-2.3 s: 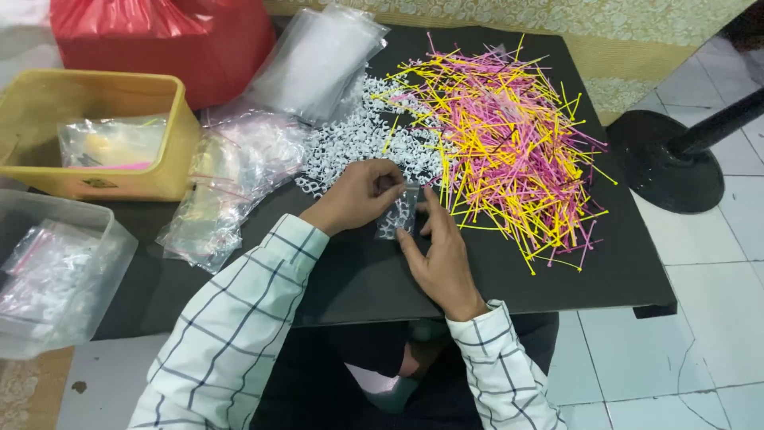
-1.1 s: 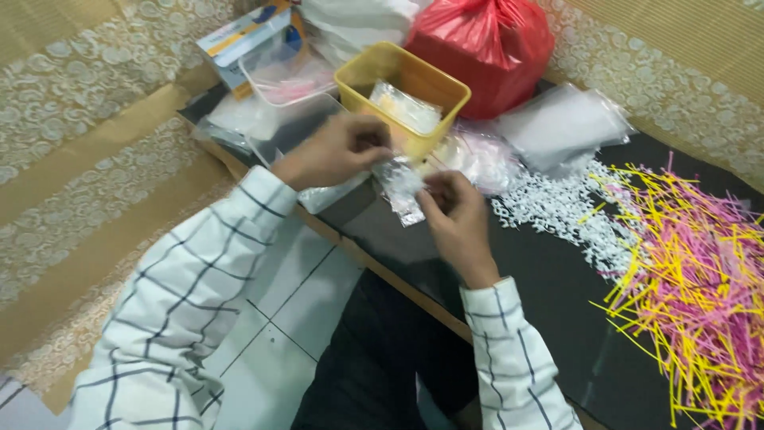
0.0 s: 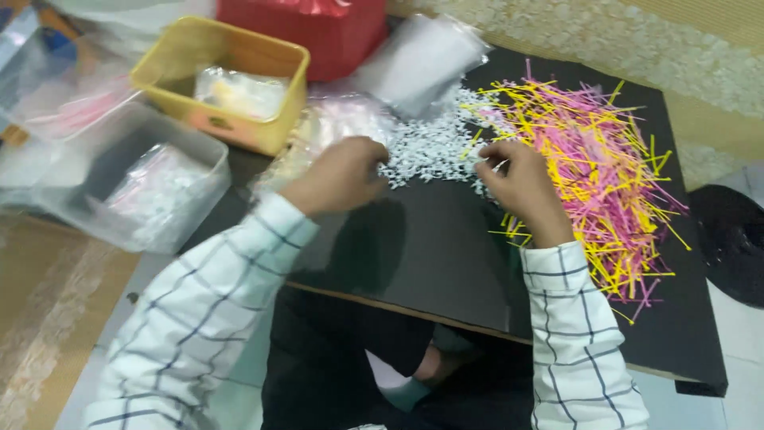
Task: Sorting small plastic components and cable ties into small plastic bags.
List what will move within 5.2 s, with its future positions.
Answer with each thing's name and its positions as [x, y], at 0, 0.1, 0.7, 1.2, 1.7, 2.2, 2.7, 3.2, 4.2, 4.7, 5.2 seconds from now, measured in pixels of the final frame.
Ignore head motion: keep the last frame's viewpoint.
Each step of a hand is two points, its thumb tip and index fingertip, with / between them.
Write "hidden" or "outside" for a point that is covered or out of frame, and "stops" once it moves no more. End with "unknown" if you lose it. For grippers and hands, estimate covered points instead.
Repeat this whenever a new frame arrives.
small bunch of white plastic clips: hidden hidden hidden [463, 177] [468, 184] [469, 185] [465, 192] [457, 209] stops
left hand: [381, 180]/[389, 165] [415, 183]/[423, 165] [441, 173]/[451, 168] [448, 182]/[455, 177] [451, 191]/[458, 185] [452, 195]/[458, 191] [443, 197]/[451, 193] [445, 210]/[447, 206] [427, 178]/[435, 174] [421, 180]/[426, 176] [429, 186]/[434, 182]
right hand: [477, 165]/[480, 154] [478, 177]/[480, 166] [472, 184]/[471, 169] [469, 186]/[465, 176] [484, 184]/[479, 178] [480, 190]/[476, 183] [474, 193]/[469, 189] [464, 207]/[459, 203] [452, 180]/[448, 173] stops

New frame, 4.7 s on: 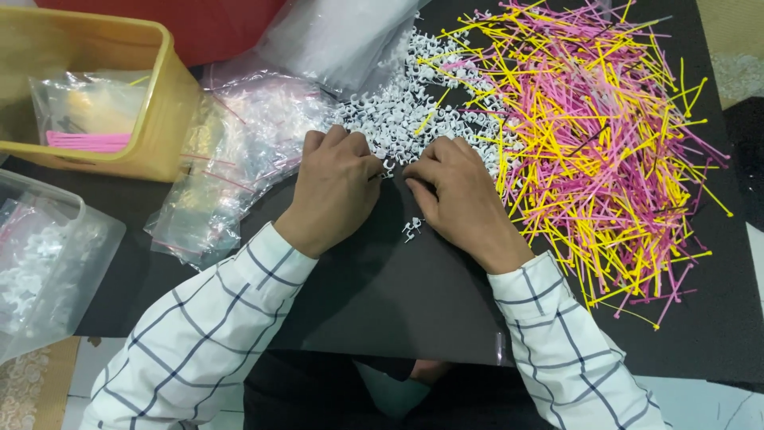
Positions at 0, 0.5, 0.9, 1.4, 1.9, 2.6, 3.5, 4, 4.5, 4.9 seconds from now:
left hand: [370, 179]/[375, 172] [379, 188]/[384, 182] [379, 184]/[393, 177] [388, 175]/[396, 172] [384, 182]/[389, 184] [421, 189]/[435, 176] [431, 203]/[438, 196] [440, 213]/[449, 201] [414, 202]/[429, 194] [407, 207]/[423, 197]
right hand: [409, 178]/[404, 174] [416, 174]/[404, 168] [419, 173]/[404, 170] [420, 176]/[410, 174] [414, 187]/[404, 184] [471, 190]/[466, 176] [461, 202]/[457, 196] [470, 207]/[462, 200] [473, 188]/[471, 180] [466, 185]/[458, 177]

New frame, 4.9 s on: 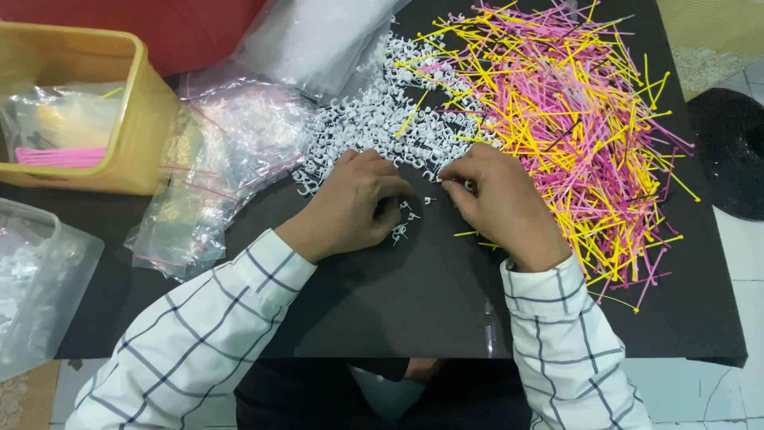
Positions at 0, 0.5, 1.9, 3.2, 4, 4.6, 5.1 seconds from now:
left hand: [393, 208]/[408, 197] [395, 192]/[424, 172] [388, 191]/[411, 177] [313, 196]/[304, 193] [334, 196]/[338, 197] [313, 187]/[322, 185] [311, 188]/[321, 183]
right hand: [449, 184]/[441, 176] [465, 169]/[454, 162] [445, 198]/[437, 193] [351, 211]/[350, 190] [378, 200]/[369, 195] [388, 198]/[365, 191] [391, 211]/[366, 202]

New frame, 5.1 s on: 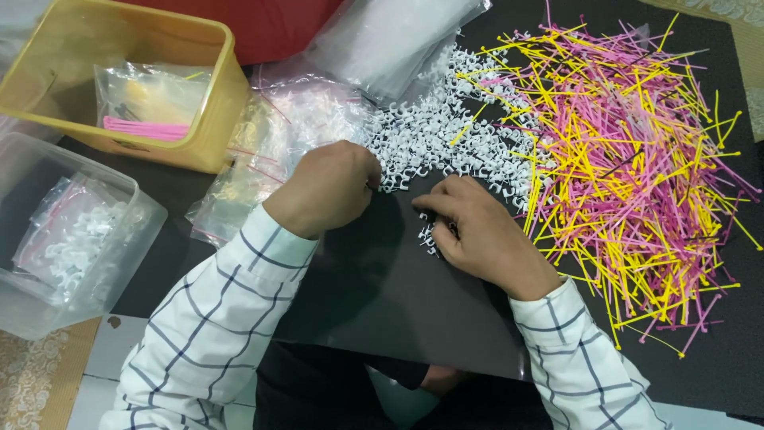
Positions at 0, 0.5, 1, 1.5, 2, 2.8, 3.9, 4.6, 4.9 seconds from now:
left hand: [361, 187]/[371, 183] [373, 192]/[381, 188] [413, 222]/[422, 215] [411, 221]/[423, 214] [382, 196]/[391, 190] [430, 255]/[431, 234] [391, 182]/[403, 182] [356, 186]/[366, 186] [336, 169]/[346, 167]
right hand: [439, 219]/[415, 207] [437, 216]/[419, 205] [465, 235]/[440, 204] [465, 235]/[450, 214] [464, 221]/[450, 202] [453, 260]/[449, 220] [470, 202]/[468, 186] [463, 203]/[463, 189] [464, 203]/[462, 189]

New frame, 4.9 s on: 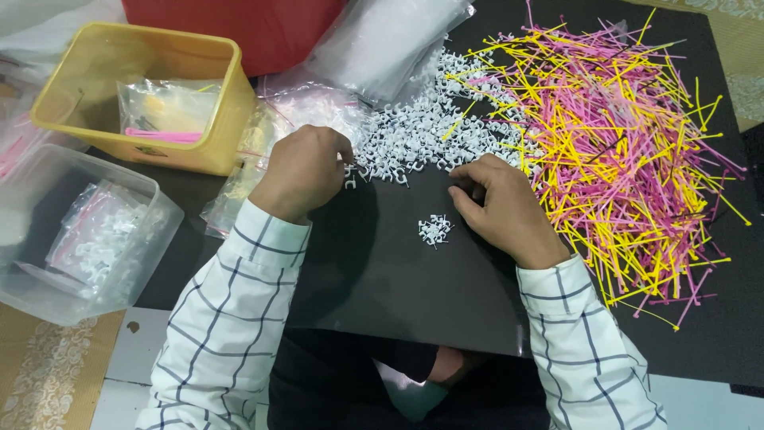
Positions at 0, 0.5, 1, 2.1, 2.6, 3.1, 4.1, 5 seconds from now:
small empty clear zip bag: hidden hidden hidden hidden hidden hidden [235, 225] [476, 146]
left hand: [335, 165]/[344, 163] [339, 162]/[348, 157] [334, 161]/[344, 155] [411, 175]/[416, 173] [416, 228]/[429, 218] [427, 221]/[436, 210] [240, 204]/[241, 204] [452, 147]/[459, 136]
right hand: [454, 189]/[452, 177] [457, 188]/[455, 176] [455, 190]/[453, 177] [456, 180]/[451, 168] [459, 248]/[449, 208] [448, 241]/[444, 216] [439, 217]/[439, 203] [506, 131]/[501, 132]

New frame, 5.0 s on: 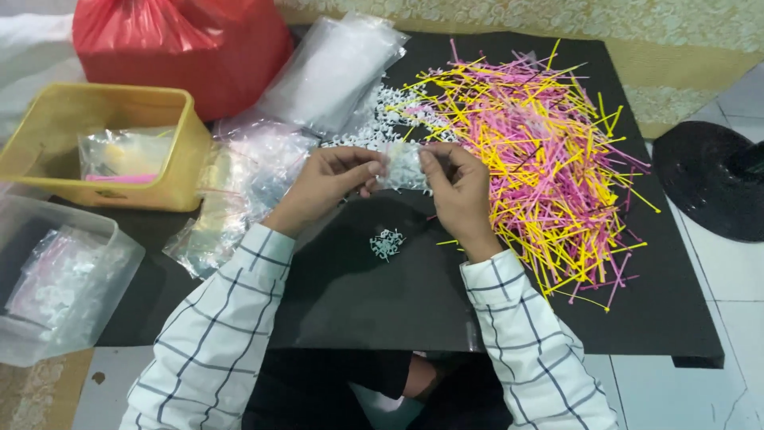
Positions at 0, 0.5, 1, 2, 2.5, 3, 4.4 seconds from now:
small empty clear zip bag: [402, 166] [403, 163] [408, 158] [396, 170] [398, 164] [387, 181] [370, 191]
left hand: [380, 169]/[387, 159] [381, 169]/[389, 167] [393, 183]/[395, 177] [382, 168]/[384, 172] [394, 184]/[391, 181] [396, 204]/[390, 183] [396, 212]/[391, 179]
right hand: [425, 152]/[422, 152] [425, 146]/[418, 146] [394, 166]/[397, 169] [404, 162]/[402, 177] [399, 169]/[395, 170] [407, 178]/[410, 175] [401, 197]/[387, 190]

